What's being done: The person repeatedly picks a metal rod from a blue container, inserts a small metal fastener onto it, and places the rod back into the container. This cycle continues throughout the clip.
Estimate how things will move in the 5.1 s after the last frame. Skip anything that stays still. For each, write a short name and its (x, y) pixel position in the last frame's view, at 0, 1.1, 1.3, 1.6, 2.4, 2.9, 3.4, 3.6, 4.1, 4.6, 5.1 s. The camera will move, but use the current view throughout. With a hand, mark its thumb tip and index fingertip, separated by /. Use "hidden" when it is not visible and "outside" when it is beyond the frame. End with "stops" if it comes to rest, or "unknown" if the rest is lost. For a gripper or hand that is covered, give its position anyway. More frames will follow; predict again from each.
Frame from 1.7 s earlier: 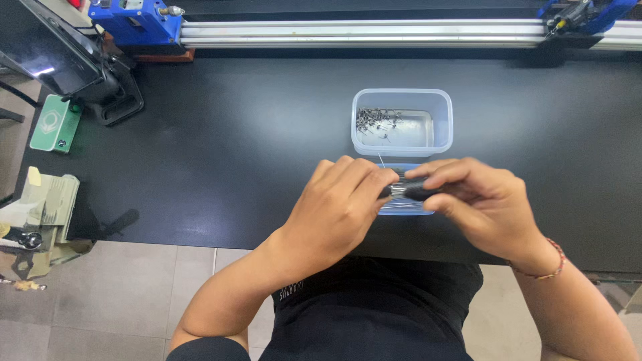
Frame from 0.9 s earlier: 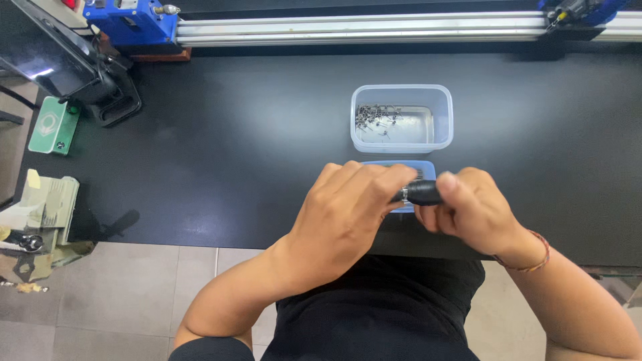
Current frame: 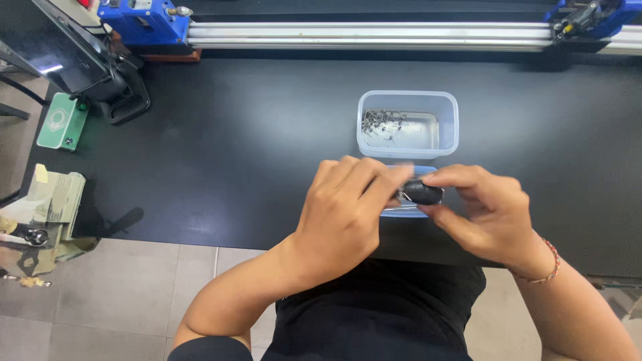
black-handled tool with metal pin: (397, 194) (400, 195) (398, 197) (384, 195) (365, 180) (355, 172) (374, 219) (379, 216) (387, 199) (387, 186) (404, 186)
black rounded winding handle: (423, 192) (430, 197) (433, 198) (458, 186) (456, 188) hidden hidden hidden (463, 197) (427, 186) (431, 188)
thin metal wire rod: hidden hidden hidden hidden hidden hidden (402, 223) (415, 203) (397, 171) (388, 162) (415, 225)
left hand: (389, 185)/(408, 170) (394, 184)/(415, 156) (404, 204)/(417, 161) (400, 216)/(407, 151) (372, 160)/(398, 135) (365, 185)/(373, 142) (392, 240)/(396, 214) (395, 235)/(400, 214) (390, 209)/(399, 193) (382, 184)/(392, 176) (408, 188)/(415, 173)
right hand: (428, 207)/(432, 180) (413, 211)/(427, 186) (420, 214)/(428, 184) (445, 193)/(454, 181) (427, 178)/(431, 161) (412, 187)/(423, 194) (426, 209)/(415, 217) (413, 206)/(415, 208) (434, 194)/(439, 173) (434, 200)/(438, 183) (456, 205)/(429, 190)

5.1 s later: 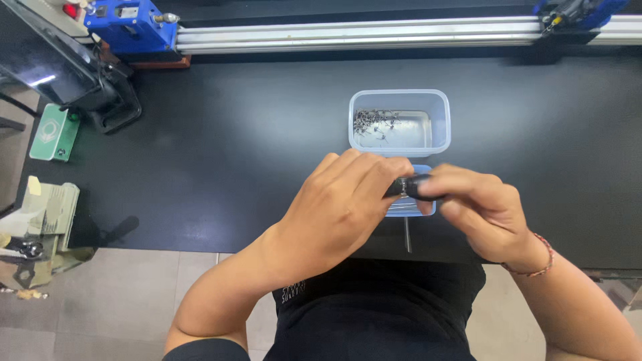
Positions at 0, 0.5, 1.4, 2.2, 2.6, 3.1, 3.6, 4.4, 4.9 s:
black-handled tool with metal pin: (394, 188) (377, 182) (381, 184) (395, 189) (361, 145) (337, 167) (355, 193) (365, 212) (380, 195)
black rounded winding handle: (422, 188) (422, 187) (432, 191) (425, 188) (446, 165) hidden hidden hidden (450, 191)
thin metal wire rod: (407, 226) (408, 200) (407, 202) (401, 191) hidden hidden hidden hidden hidden
thin metal wire rod: hidden hidden hidden hidden hidden hidden hidden (388, 212) (381, 164)
left hand: (399, 189)/(405, 174) (368, 178)/(406, 171) (373, 183)/(419, 178) (381, 182)/(413, 160) (365, 163)/(391, 104) (351, 180)/(355, 134) (370, 209)/(374, 180) (381, 229)/(383, 209) (377, 200)/(382, 191)
right hand: (448, 204)/(421, 190) (450, 178)/(419, 168) (443, 160)/(455, 225) (410, 203)/(423, 176) (428, 170)/(448, 162) (398, 183)/(420, 192) (406, 198)/(404, 199) (402, 199)/(403, 201) (423, 197)/(424, 176)

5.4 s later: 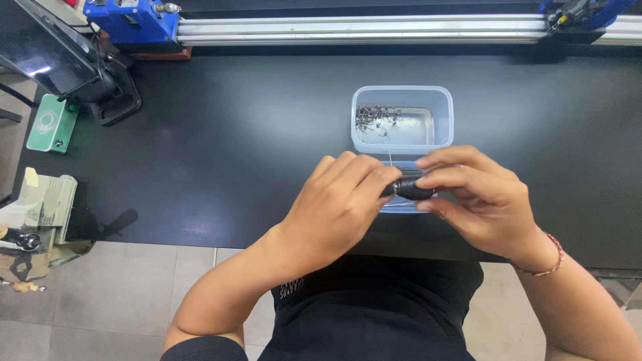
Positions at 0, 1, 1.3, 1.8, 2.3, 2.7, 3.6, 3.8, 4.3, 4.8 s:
black-handled tool with metal pin: (388, 189) (395, 189) (381, 183) (380, 183) (382, 183) (391, 185) (345, 159) (354, 201) (375, 215) (385, 183)
black rounded winding handle: (415, 188) (424, 187) (429, 189) (429, 190) (430, 190) (424, 188) (442, 189) (447, 189) (439, 187) (432, 184)
thin metal wire rod: (391, 160) (408, 197) (405, 215) (404, 204) (404, 198) (401, 188) hidden hidden hidden hidden
thin metal wire rod: hidden hidden hidden hidden hidden hidden hidden hidden (398, 214) (388, 156)
left hand: (388, 193)/(392, 180) (394, 182)/(408, 172) (366, 182)/(416, 175) (374, 184)/(417, 175) (383, 182)/(416, 177) (380, 171)/(401, 139) (353, 171)/(362, 134) (368, 216)/(373, 197) (392, 230)/(405, 213) (382, 188)/(391, 174)
right hand: (420, 203)/(422, 186) (428, 203)/(434, 176) (442, 161)/(438, 233) (440, 159)/(446, 227) (441, 162)/(445, 229) (410, 201)/(420, 174) (410, 184)/(421, 192) (419, 181)/(415, 182) (419, 199)/(410, 201) (432, 200)/(436, 170)

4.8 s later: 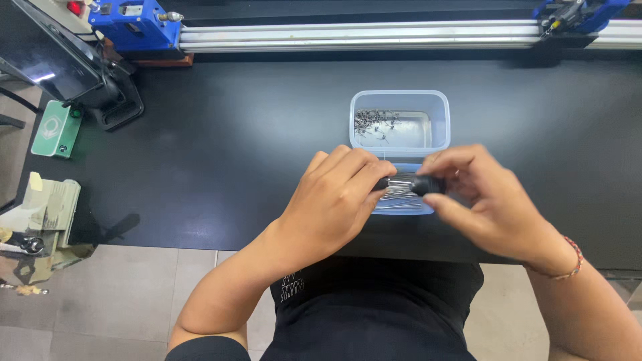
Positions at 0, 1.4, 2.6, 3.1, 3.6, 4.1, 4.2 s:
black-handled tool with metal pin: (382, 183) (372, 181) (389, 189) (390, 189) (346, 130) (344, 178) (352, 209)
black rounded winding handle: (428, 185) (418, 185) (424, 189) (421, 192) (446, 166) hidden hidden
thin metal wire rod: (385, 156) (404, 199) (402, 183) (399, 189) hidden hidden hidden
left hand: (379, 188)/(388, 174) (366, 186)/(400, 171) (391, 188)/(403, 150) (389, 184)/(404, 159) (320, 135)/(350, 106) (354, 190)/(361, 159) (364, 222)/(370, 199)
right hand: (429, 200)/(433, 170) (435, 203)/(433, 158) (425, 203)/(428, 177) (409, 206)/(422, 179) (428, 170)/(427, 162) (395, 184)/(409, 187) (403, 186)/(400, 187)

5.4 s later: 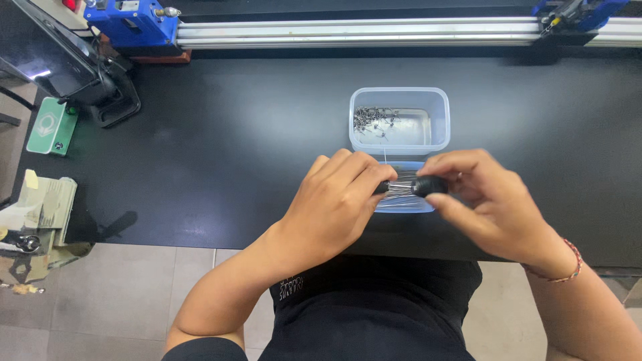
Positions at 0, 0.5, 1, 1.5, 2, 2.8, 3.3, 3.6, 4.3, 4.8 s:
black-handled tool with metal pin: (383, 188) (384, 189) (398, 191) (390, 188) (387, 185) (374, 179) (374, 169) (353, 136) (376, 216) (385, 196)
black rounded winding handle: (429, 187) (412, 188) (427, 190) (420, 190) (421, 188) (422, 187) (429, 175) (436, 179) (451, 187) (462, 193)
thin metal wire rod: (385, 158) (391, 162) (406, 189) (400, 189) (398, 185) (400, 194) (399, 173) hidden hidden hidden
thin metal wire rod: hidden hidden hidden hidden hidden hidden hidden hidden (400, 223) (395, 166)
left hand: (380, 194)/(387, 179) (382, 194)/(392, 178) (397, 186)/(414, 172) (392, 182)/(407, 145) (392, 186)/(400, 139) (373, 183)/(410, 174) (388, 192)/(406, 114) (351, 146)/(365, 103) (394, 242)/(394, 212) (390, 208)/(396, 188)
right hand: (434, 198)/(431, 170) (427, 197)/(420, 185) (441, 161)/(434, 226) (437, 175)/(438, 225) (431, 189)/(426, 203) (443, 172)/(418, 176) (419, 189)/(426, 167) (391, 183)/(401, 184) (416, 203)/(411, 206) (425, 187)/(434, 160)

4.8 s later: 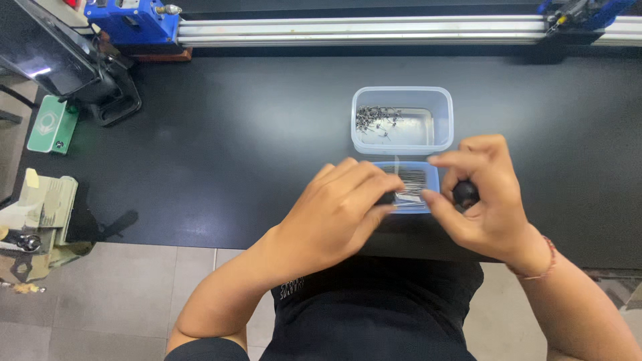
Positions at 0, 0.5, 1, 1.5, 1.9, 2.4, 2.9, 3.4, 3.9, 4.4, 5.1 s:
black-handled tool with metal pin: (386, 198) (387, 182) (397, 189) (382, 181) (386, 184) (382, 183) (401, 192) (395, 183) (354, 132) (366, 211) (393, 212)
black rounded winding handle: (464, 195) (431, 181) (426, 189) (426, 186) (432, 191) (431, 192) (427, 191) (424, 186) hidden hidden (465, 203)
thin metal wire rod: (396, 167) (388, 153) (413, 229) (414, 201) (407, 215) (407, 204) (404, 195) (404, 186) hidden hidden hidden
left hand: (391, 210)/(397, 190) (382, 182)/(390, 173) (405, 193)/(408, 178) (368, 181)/(410, 172) (370, 187)/(425, 178) (393, 185)/(422, 178) (390, 182)/(424, 173) (386, 173)/(415, 144) (353, 139)/(364, 107) (385, 225)/(393, 199) (408, 225)/(419, 204)
right hand: (426, 189)/(435, 161) (438, 195)/(434, 177) (442, 209)/(425, 192) (447, 178)/(434, 154) (444, 161)/(445, 234) (444, 161)/(440, 234) (438, 162)/(442, 227) (415, 198)/(425, 175) (395, 195)/(420, 195) (410, 193)/(410, 199) (428, 194)/(431, 176)

